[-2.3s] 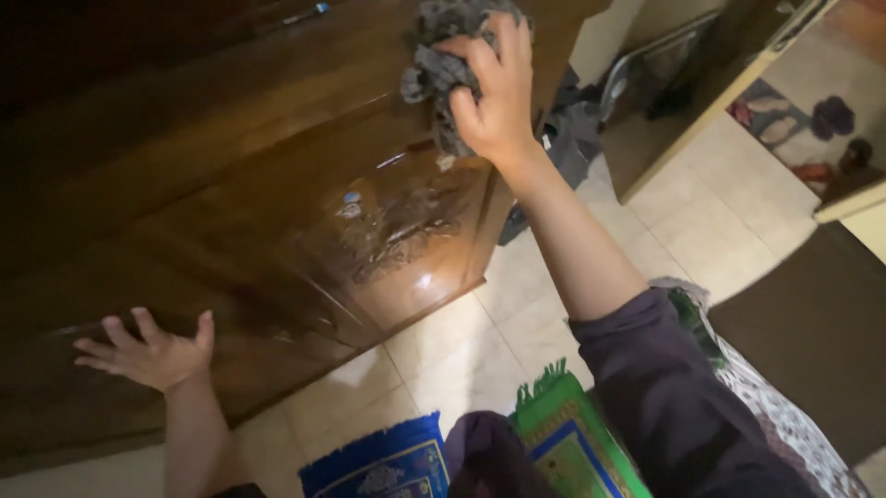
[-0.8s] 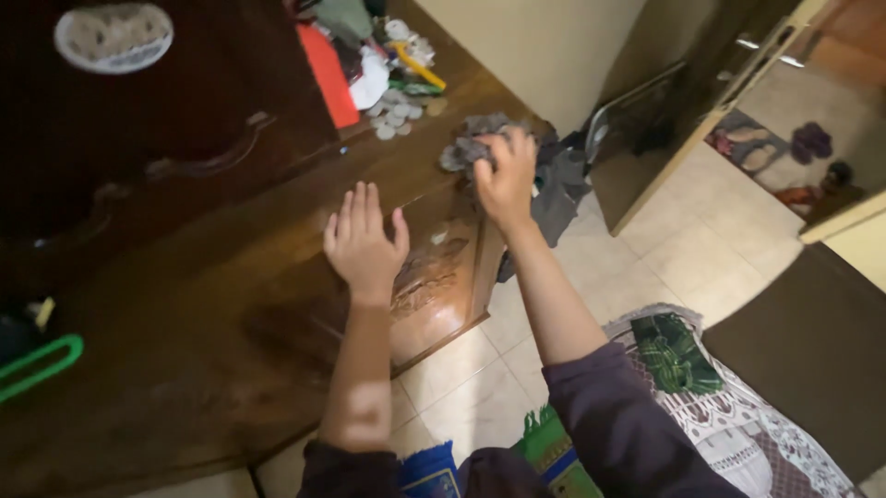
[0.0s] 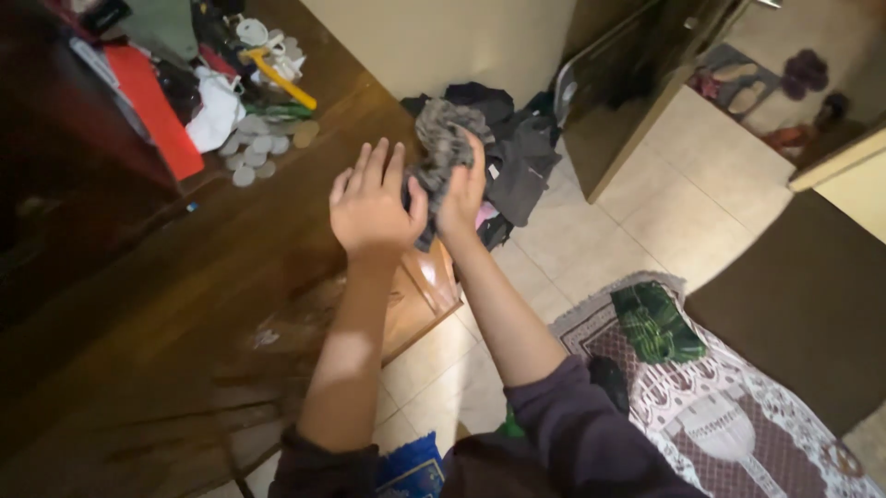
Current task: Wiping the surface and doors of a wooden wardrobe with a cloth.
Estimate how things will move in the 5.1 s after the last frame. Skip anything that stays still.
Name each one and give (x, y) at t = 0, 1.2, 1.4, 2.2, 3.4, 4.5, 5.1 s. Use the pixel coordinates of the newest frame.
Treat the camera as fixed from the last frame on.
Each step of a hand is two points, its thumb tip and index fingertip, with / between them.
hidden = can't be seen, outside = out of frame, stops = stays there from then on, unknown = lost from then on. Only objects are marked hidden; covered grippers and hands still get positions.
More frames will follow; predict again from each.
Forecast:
gray cleaning cloth: (443, 145) (388, 188) (392, 194) (375, 218) (342, 207) (356, 205) (368, 202)
left hand: (411, 179)/(396, 145) (396, 150)/(375, 138) (392, 153)/(369, 139) (400, 188)/(378, 189) (473, 223)/(464, 215) (420, 221)/(423, 221) (420, 209)/(429, 212)
right hand: (460, 159)/(458, 131) (396, 198)/(392, 184) (400, 198)/(394, 188) (384, 224)/(379, 212) (345, 208)/(336, 192) (357, 207)/(356, 199) (367, 199)/(363, 197)

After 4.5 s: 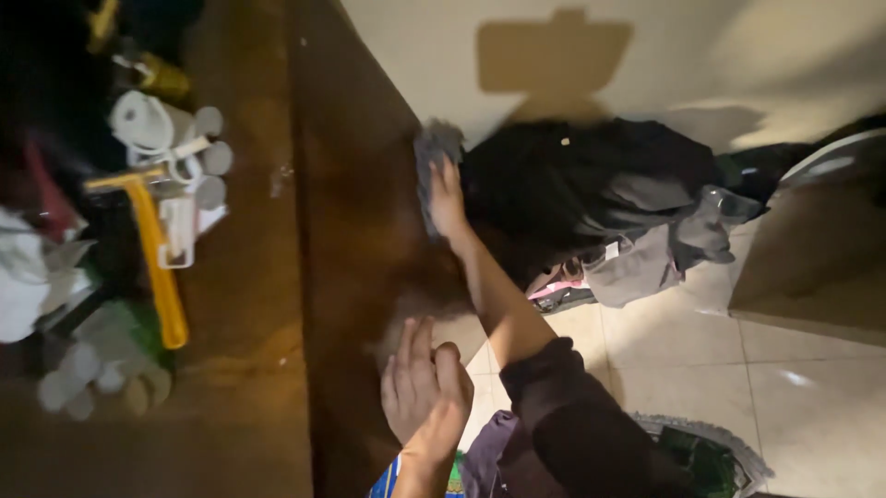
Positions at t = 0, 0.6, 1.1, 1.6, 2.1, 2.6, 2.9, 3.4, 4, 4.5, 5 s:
gray cleaning cloth: (436, 163) (454, 164) (464, 321) (430, 286) (349, 268) (363, 260) (355, 144) (350, 49) outside outside (252, 32)
left hand: (440, 352)/(445, 352) (445, 348)/(456, 357) (443, 350)/(444, 348) (459, 377)/(463, 356) (445, 401)/(453, 384) (355, 317)/(336, 289) (383, 315)/(344, 250) (338, 295)/(334, 225) (313, 295)/(303, 235) (306, 312)/(301, 245) (317, 317)/(315, 244)
right hand: (435, 169)/(442, 154) (453, 163)/(454, 151) (460, 325)/(458, 309) (446, 326)/(437, 300) (362, 264)/(365, 235) (362, 303)/(357, 264) (352, 157)/(359, 130) (349, 66)/(360, 44) (271, 23)/outside (207, 52)/(210, 43) (240, 72)/(242, 62)

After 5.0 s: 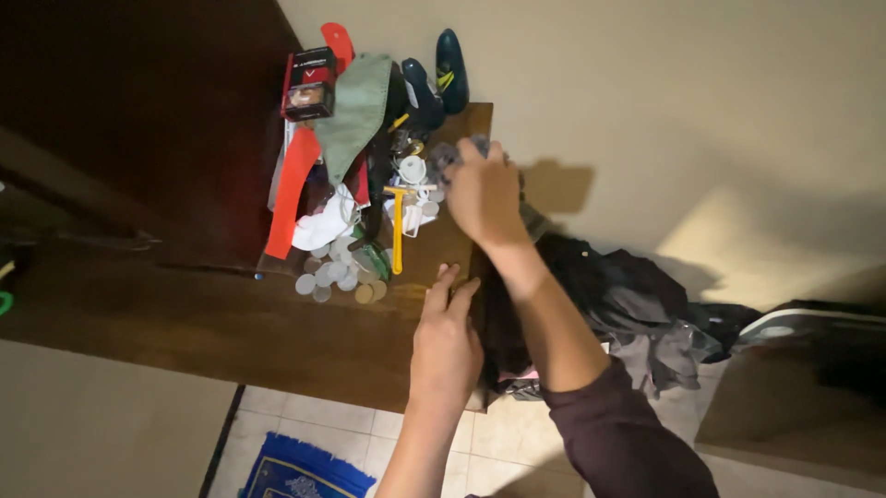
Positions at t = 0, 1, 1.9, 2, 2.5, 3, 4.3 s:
gray cleaning cloth: (464, 159) (440, 191) (475, 168) (469, 178) (441, 293) (422, 253) (285, 331)
yellow razor: (397, 230) (394, 227) (376, 241) stops
left hand: (459, 325)/(474, 280) (463, 283)/(428, 252) (461, 273)/(435, 239) (458, 271)/(433, 239) (341, 312)/(330, 291) (323, 330)/(300, 310) (222, 337)/(226, 312)
right hand: (449, 177)/(451, 172) (442, 220)/(433, 206) (471, 183)/(469, 154) (470, 199)/(462, 172) (448, 301)/(434, 284) (424, 259)/(413, 248) (284, 346)/(251, 326)

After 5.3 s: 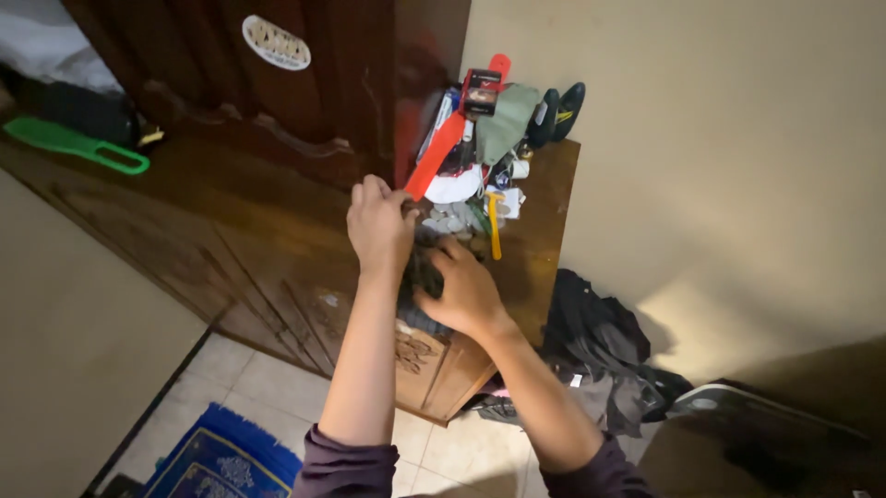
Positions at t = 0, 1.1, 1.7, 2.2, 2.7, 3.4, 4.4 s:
gray cleaning cloth: (426, 284) (424, 267) (425, 269) (460, 282) (342, 227) (465, 276) (451, 281)
left hand: (416, 211)/(407, 200) (425, 197)/(418, 196) (394, 210)/(395, 201) (353, 231)/(356, 219) (303, 255)/(300, 238) (408, 253)/(413, 251) (402, 206)/(374, 194)
right hand: (417, 294)/(428, 254) (414, 227)/(422, 202) (429, 258)/(429, 242) (434, 305)/(439, 267) (326, 250)/(315, 218) (448, 295)/(450, 269) (433, 296)/(440, 270)

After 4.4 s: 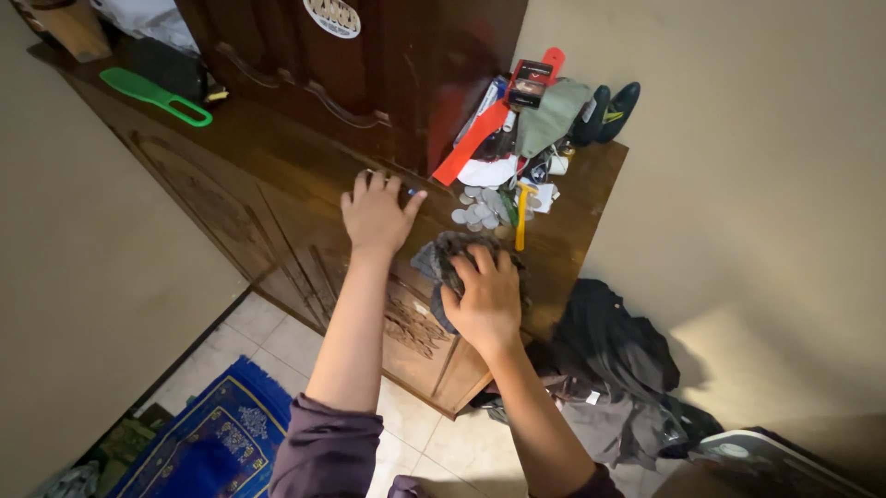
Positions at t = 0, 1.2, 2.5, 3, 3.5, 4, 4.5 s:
gray cleaning cloth: (464, 273) (335, 208) (387, 214) (406, 267) (421, 276) (426, 281) (386, 284)
dark pen with blue tip: (397, 185) hidden (247, 146) stops
left hand: (423, 194)/(396, 179) (304, 180)/(283, 151) (346, 227)/(353, 203) (364, 312)/(345, 295) (413, 357)/(395, 333) (384, 385)/(366, 361) (371, 388)/(352, 367)
right hand: (445, 286)/(455, 261) (313, 201)/(315, 186) (371, 239)/(372, 213) (402, 296)/(397, 288) (417, 300)/(409, 289) (416, 298)/(406, 284) (381, 301)/(360, 278)

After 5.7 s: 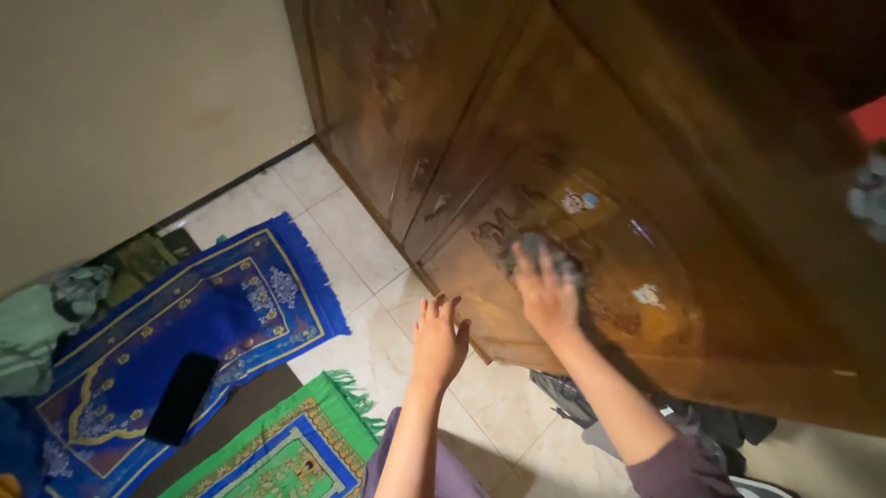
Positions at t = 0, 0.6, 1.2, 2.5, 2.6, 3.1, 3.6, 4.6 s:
gray cleaning cloth: (543, 263) (548, 285) (589, 306) (647, 253) (662, 218) (556, 121) (428, 28) (580, 210)
left hand: (467, 324)/(456, 297) (469, 328)/(460, 297) (500, 352)/(493, 320) (546, 360)/(543, 320) (537, 355)/(537, 317) (486, 299)/(485, 260) (416, 230)/(411, 198) (539, 206)/(552, 198)
right hand: (520, 282)/(514, 258) (535, 306)/(531, 285) (573, 324)/(568, 307) (641, 266)/(642, 243) (629, 230)/(672, 183) (529, 150)/(535, 86) (406, 49)/outside (550, 232)/(561, 197)

